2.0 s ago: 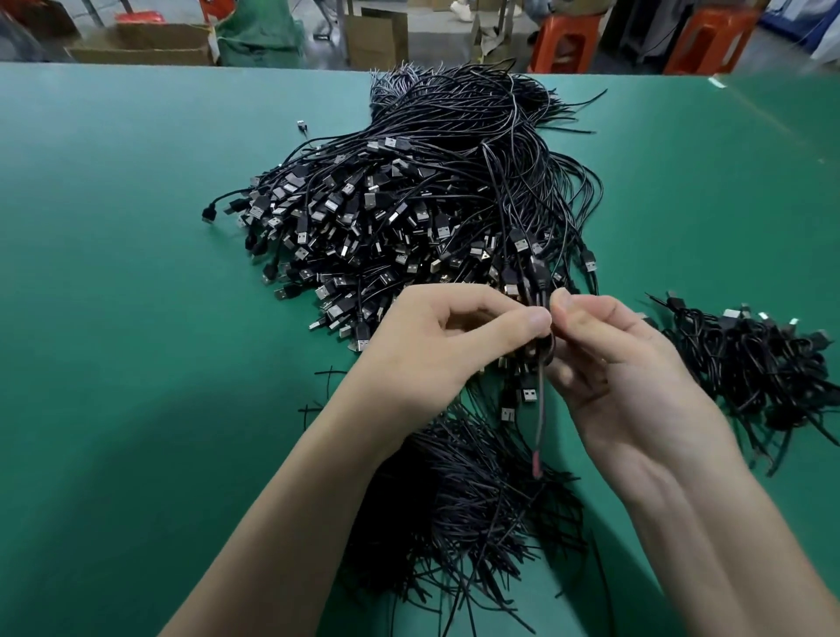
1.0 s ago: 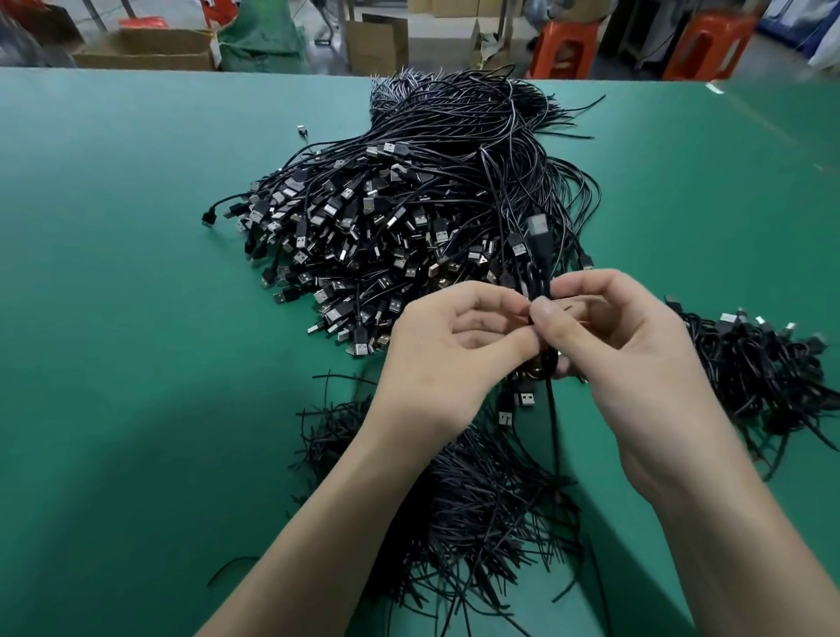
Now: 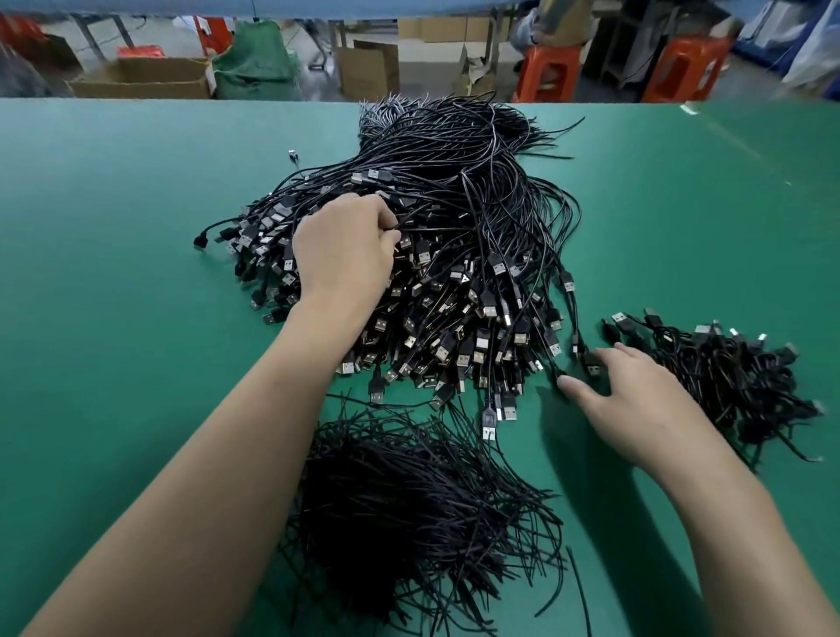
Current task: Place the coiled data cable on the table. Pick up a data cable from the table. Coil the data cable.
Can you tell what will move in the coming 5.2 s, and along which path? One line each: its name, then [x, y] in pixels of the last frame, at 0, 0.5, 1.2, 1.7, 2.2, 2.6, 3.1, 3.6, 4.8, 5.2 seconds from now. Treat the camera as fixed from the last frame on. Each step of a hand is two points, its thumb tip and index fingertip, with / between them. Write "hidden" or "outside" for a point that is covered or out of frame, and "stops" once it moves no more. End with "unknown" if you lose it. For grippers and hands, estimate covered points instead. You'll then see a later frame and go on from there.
black USB data cable: [396, 229] [471, 302] [518, 352] [568, 335] [484, 394] [561, 361] [581, 320] [575, 310] [496, 365] [538, 335]
left hand: [396, 224]/[392, 222] [489, 283]/[487, 262] [482, 309]/[498, 348] [517, 322]/[519, 360] [486, 297]/[460, 354] [533, 349]/[540, 392] [498, 351]/[444, 372] [473, 330]/[491, 343] [480, 328]/[416, 358] [510, 300]/[513, 351]
right hand: [556, 375]/[594, 356] [522, 306]/[464, 329] [501, 346]/[475, 335] unknown

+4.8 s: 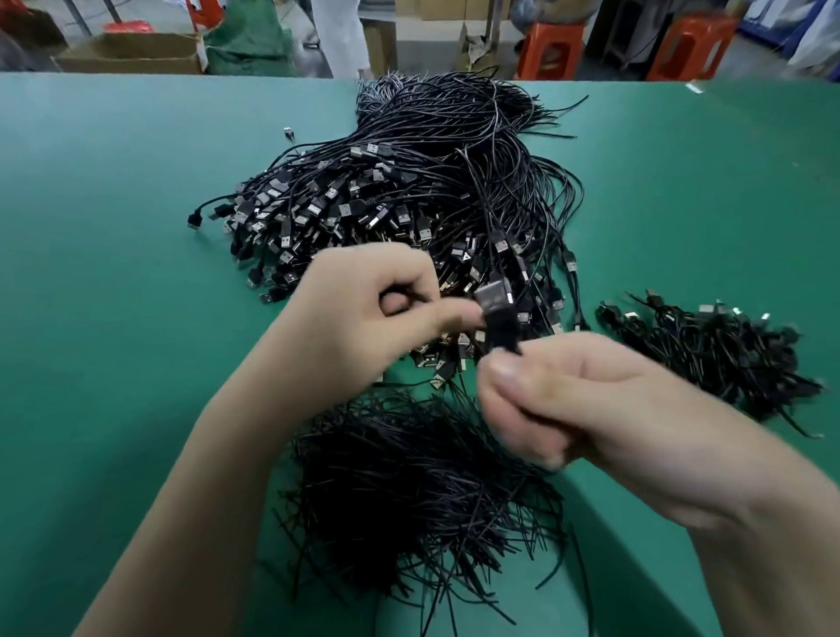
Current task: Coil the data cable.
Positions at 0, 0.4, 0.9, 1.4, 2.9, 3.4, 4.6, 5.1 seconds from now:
black USB data cable: [503, 335] [545, 306] [592, 294] [558, 367] [523, 291] [527, 338] [469, 319] [468, 319]
left hand: [486, 298]/[419, 331] [517, 269]/[519, 322] [539, 312]/[559, 350] [514, 350]/[453, 384] [484, 301]/[512, 295] [492, 285]/[508, 275] [464, 273]/[486, 279] [463, 272]/[488, 279]
right hand: [489, 353]/[528, 445] [535, 271]/[479, 270] [612, 250]/[577, 241] [589, 252]/[601, 324] [499, 299]/[500, 383] [517, 280]/[513, 331] [476, 312]/[431, 343] [458, 321]/[423, 369]

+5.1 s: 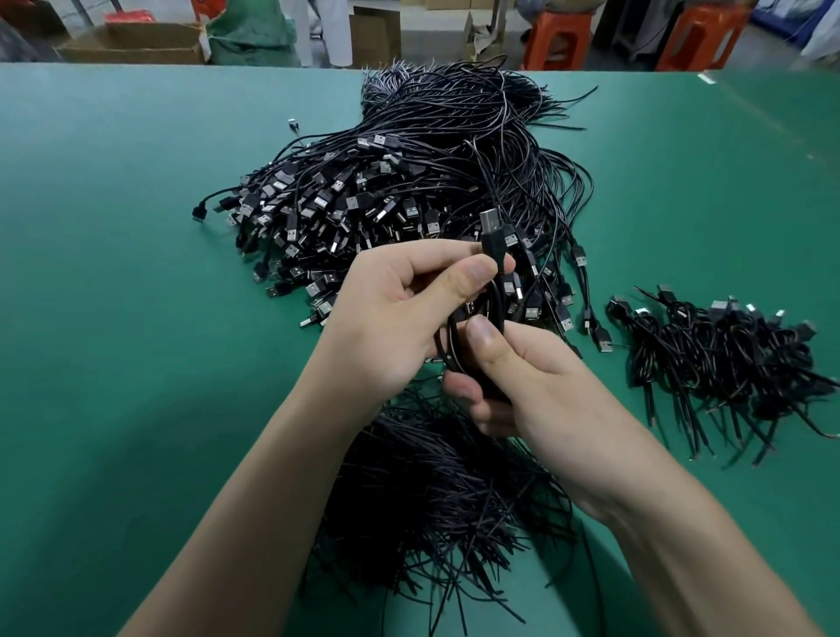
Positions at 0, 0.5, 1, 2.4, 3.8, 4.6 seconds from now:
black USB data cable: [480, 315] [521, 270] [491, 272] [517, 273] [538, 264] [511, 278]
black twist tie: hidden hidden hidden hidden [508, 276] [488, 293]
left hand: [475, 267]/[500, 274] [553, 284]/[557, 282] [507, 263]/[536, 263] [453, 400]/[455, 401] [481, 283]/[487, 292] [480, 304]/[482, 261]
right hand: [469, 317]/[434, 366] [515, 308]/[490, 325] [502, 299]/[468, 333] [510, 288]/[519, 342] [530, 278]/[517, 331] [507, 291]/[504, 346]

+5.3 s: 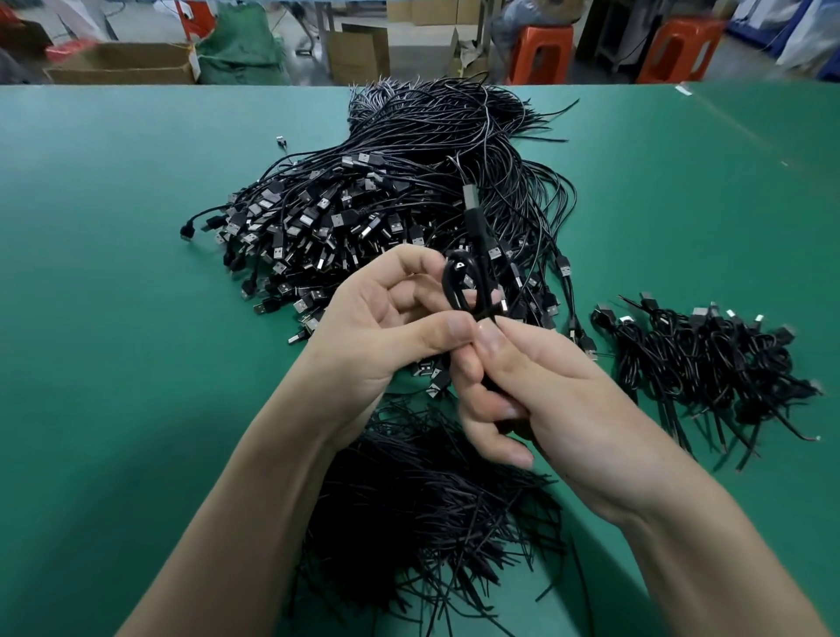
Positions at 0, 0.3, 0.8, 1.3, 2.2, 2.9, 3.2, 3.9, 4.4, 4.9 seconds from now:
black USB data cable: [476, 299] [484, 314] [494, 311] [479, 305] [472, 313] [479, 331] [510, 300] [511, 323] [508, 297] [507, 340]
black twist tie: [483, 315] [492, 330] [504, 321] [495, 298] [490, 306] [491, 327] [525, 309] [517, 312] [512, 314] hidden
left hand: [469, 329]/[460, 283] [506, 351]/[510, 301] [501, 329]/[526, 304] [484, 306]/[504, 291] [476, 298]/[504, 316] [481, 326]/[506, 344] [490, 312]/[510, 317] [494, 325]/[516, 299] [504, 327]/[487, 245] [478, 305]/[516, 319]
right hand: [475, 326]/[475, 385] [479, 339]/[489, 404] [490, 332]/[515, 397] [489, 318]/[490, 375] [490, 314]/[482, 346] [486, 337]/[499, 340] [526, 302]/[539, 307] [529, 308]/[536, 302] [519, 309]/[522, 306] [521, 316]/[522, 310]

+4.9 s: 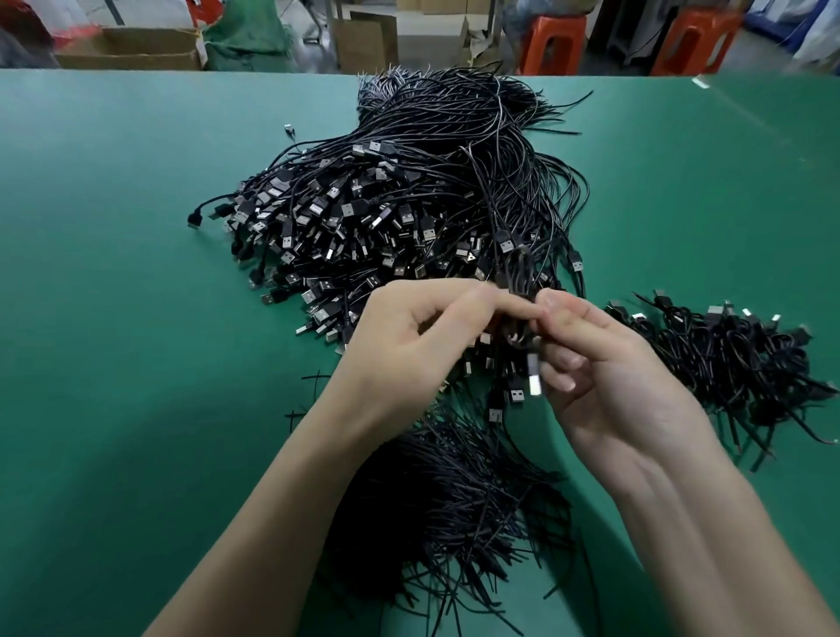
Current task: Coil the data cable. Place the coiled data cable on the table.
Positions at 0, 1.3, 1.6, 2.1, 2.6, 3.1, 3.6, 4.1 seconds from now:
black USB data cable: [522, 335] [523, 310] [510, 304] [551, 318] [543, 330] [672, 332] hidden hidden
left hand: [493, 298]/[532, 314] [491, 296]/[518, 300] [514, 312]/[486, 263] [506, 308]/[541, 286] [508, 343]/[526, 299] [504, 260]/[479, 284] [510, 272]/[478, 286] [499, 262]/[475, 281]
right hand: [537, 310]/[538, 304] [536, 289]/[526, 342] [527, 291]/[540, 351] [536, 319]/[557, 348] [538, 307]/[536, 322] [658, 337]/[656, 314] [583, 355]/[605, 362] [558, 362]/[562, 345]

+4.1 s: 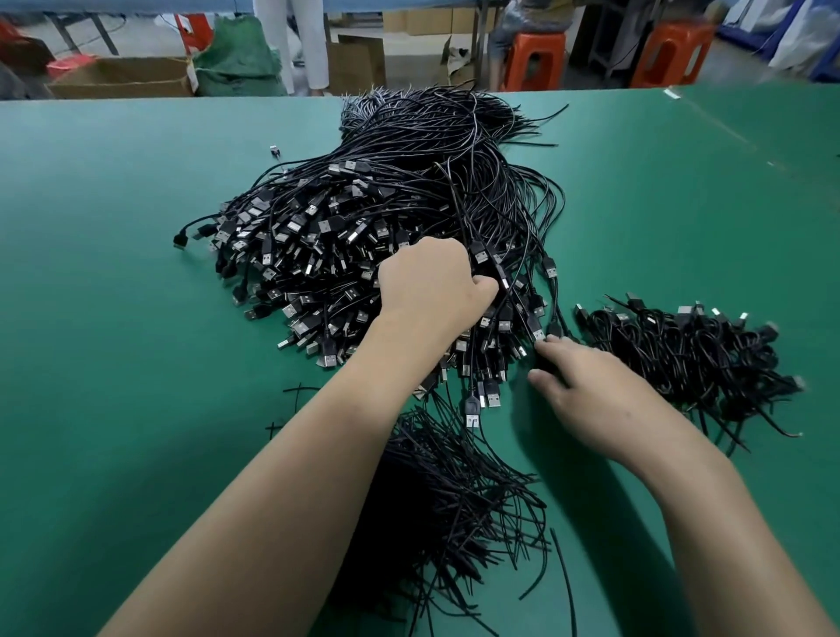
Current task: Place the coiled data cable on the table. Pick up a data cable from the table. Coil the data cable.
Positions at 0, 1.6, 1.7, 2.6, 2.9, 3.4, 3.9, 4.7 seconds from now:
black USB data cable: hidden [501, 375] [483, 393] [549, 350] [539, 308] [472, 344] [547, 356] [529, 324]
left hand: [472, 272]/[449, 291] [463, 342]/[458, 356] [467, 351]/[452, 362] [499, 354]/[512, 402] [467, 294]/[499, 274] [488, 305]/[470, 299] [491, 355]/[526, 341] [477, 313]/[465, 353]

